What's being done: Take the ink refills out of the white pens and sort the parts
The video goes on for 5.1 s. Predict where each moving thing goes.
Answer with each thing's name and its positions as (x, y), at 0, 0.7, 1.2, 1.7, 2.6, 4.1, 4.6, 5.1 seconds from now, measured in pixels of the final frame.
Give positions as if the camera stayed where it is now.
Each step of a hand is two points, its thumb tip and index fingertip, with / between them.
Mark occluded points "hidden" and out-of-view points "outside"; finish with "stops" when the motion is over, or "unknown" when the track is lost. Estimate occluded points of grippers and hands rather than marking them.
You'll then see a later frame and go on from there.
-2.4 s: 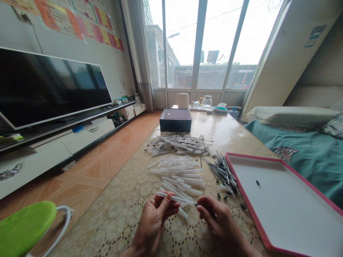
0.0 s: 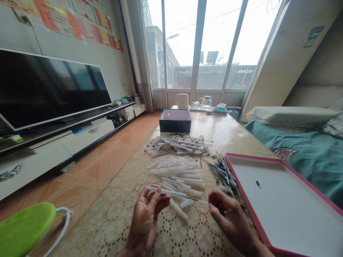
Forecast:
white pen barrel: (167, 192) (175, 238) stops
white pen barrel: hidden hidden hidden (183, 148) (190, 225) (176, 195) stops
thin ink refill: (195, 200) (219, 177) hidden hidden hidden hidden hidden hidden
left hand: (164, 190)/(160, 188) (173, 196)/(167, 188) (165, 192)/(161, 188) (163, 191)/(161, 189) (184, 223)/(182, 233) (169, 192)/(172, 192) stops
right hand: (210, 205)/(213, 213) (223, 187)/(225, 192) (199, 160)/(197, 158) (193, 153)/(193, 154) (194, 229)/(202, 242) (199, 196)/(197, 212) (196, 201)/(198, 215) (197, 203)/(197, 215)

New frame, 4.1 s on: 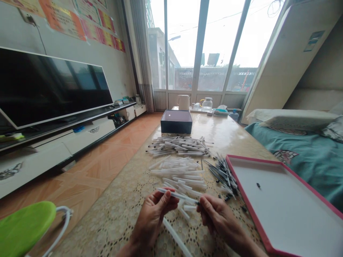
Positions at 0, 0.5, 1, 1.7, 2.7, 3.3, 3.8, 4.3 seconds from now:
white pen barrel: (178, 196) (178, 196) (178, 196) (178, 197) (179, 197) (177, 195) (163, 187) (179, 207)
thin ink refill: hidden hidden hidden hidden hidden hidden (194, 193) (229, 178)
left hand: (171, 192)/(174, 192) (172, 194)/(175, 194) (172, 193)/(175, 193) (172, 193)/(174, 193) (174, 194)/(175, 193) (172, 192)/(174, 192) (160, 186)/(156, 184) (177, 203)/(174, 198)
right hand: (200, 197)/(198, 213) (197, 202)/(199, 216) (198, 203)/(198, 216) (200, 202)/(199, 216) (199, 202)/(196, 216) (198, 202)/(198, 212) (208, 197)/(211, 206) (237, 190)/(239, 191)

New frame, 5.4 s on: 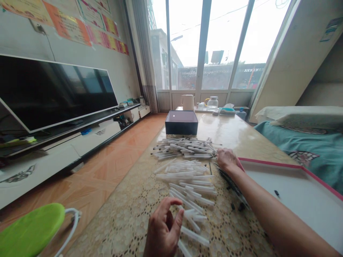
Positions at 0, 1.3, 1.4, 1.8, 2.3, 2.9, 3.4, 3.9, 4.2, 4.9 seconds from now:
white pen barrel: hidden (212, 245) (220, 228) (230, 208) (187, 213) (185, 205) stops
left hand: (183, 210)/(182, 207) (205, 244)/(196, 255) (193, 223)/(187, 245) (181, 206)/(181, 194) (192, 215)/(195, 213) (180, 204)/(182, 202) stops

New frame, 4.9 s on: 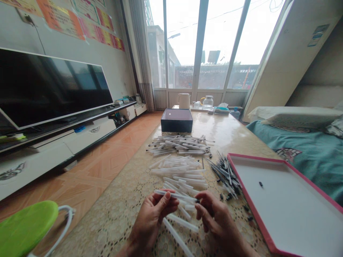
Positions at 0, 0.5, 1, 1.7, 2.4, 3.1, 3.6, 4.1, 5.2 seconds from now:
white pen barrel: (176, 196) (176, 196) (176, 196) (153, 185) (188, 209) stops
white pen barrel: hidden hidden hidden hidden hidden hidden (188, 151) (193, 187) (199, 202)
thin ink refill: hidden hidden hidden (196, 189) (231, 173) hidden hidden hidden hidden
left hand: (172, 193)/(174, 193) (171, 194)/(173, 194) (172, 193)/(174, 193) (152, 185)/(148, 186) (176, 199)/(173, 192) (177, 205)/(175, 201) unknown
right hand: (197, 204)/(195, 208) (197, 204)/(196, 213) (197, 200)/(194, 212) (212, 196)/(216, 203) (237, 185)/(241, 185) (195, 155)/(195, 151) (198, 155)/(197, 154) (206, 199)/(203, 205) (210, 207)/(218, 214)

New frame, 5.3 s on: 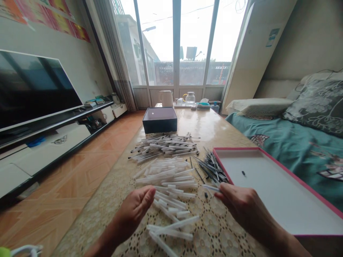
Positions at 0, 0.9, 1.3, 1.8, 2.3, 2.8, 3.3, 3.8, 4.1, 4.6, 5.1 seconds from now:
white pen barrel: (212, 188) (166, 194) (167, 193) (173, 196) stops
left hand: (163, 194)/(162, 212) (164, 192)/(165, 190) (166, 189)/(166, 189) (171, 194)/(171, 193) (169, 194)/(170, 195) stops
right hand: (209, 197)/(217, 205) (192, 191)/(191, 209) (195, 191)/(195, 208) (194, 194)/(197, 206) (193, 196)/(195, 209) (192, 198)/(193, 206) (193, 196)/(193, 209) (192, 198)/(193, 207) (193, 194)/(192, 207) (194, 195)/(192, 210) (192, 198)/(196, 204)

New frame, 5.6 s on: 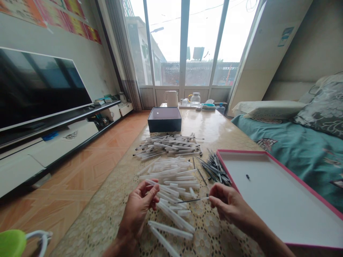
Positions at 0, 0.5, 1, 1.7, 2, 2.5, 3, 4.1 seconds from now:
white pen barrel: (161, 187) (170, 199) (170, 199) (170, 199) hidden hidden hidden hidden
white pen: hidden hidden hidden (182, 153) (182, 198) (193, 233) hidden (173, 197)
thin ink refill: (192, 200) (189, 211) stops
left hand: (160, 185)/(156, 181) (158, 184)/(153, 176) (158, 185)/(153, 179) (163, 189)/(163, 184) (175, 205)/(179, 191) (190, 237)/(185, 247) (169, 191)/(169, 197) (168, 194)/(170, 192)
right hand: (208, 197)/(212, 202) (202, 189)/(201, 192) (189, 156)/(189, 152) (192, 157)/(191, 158) (193, 203)/(194, 213) (196, 241)/(211, 253) unknown

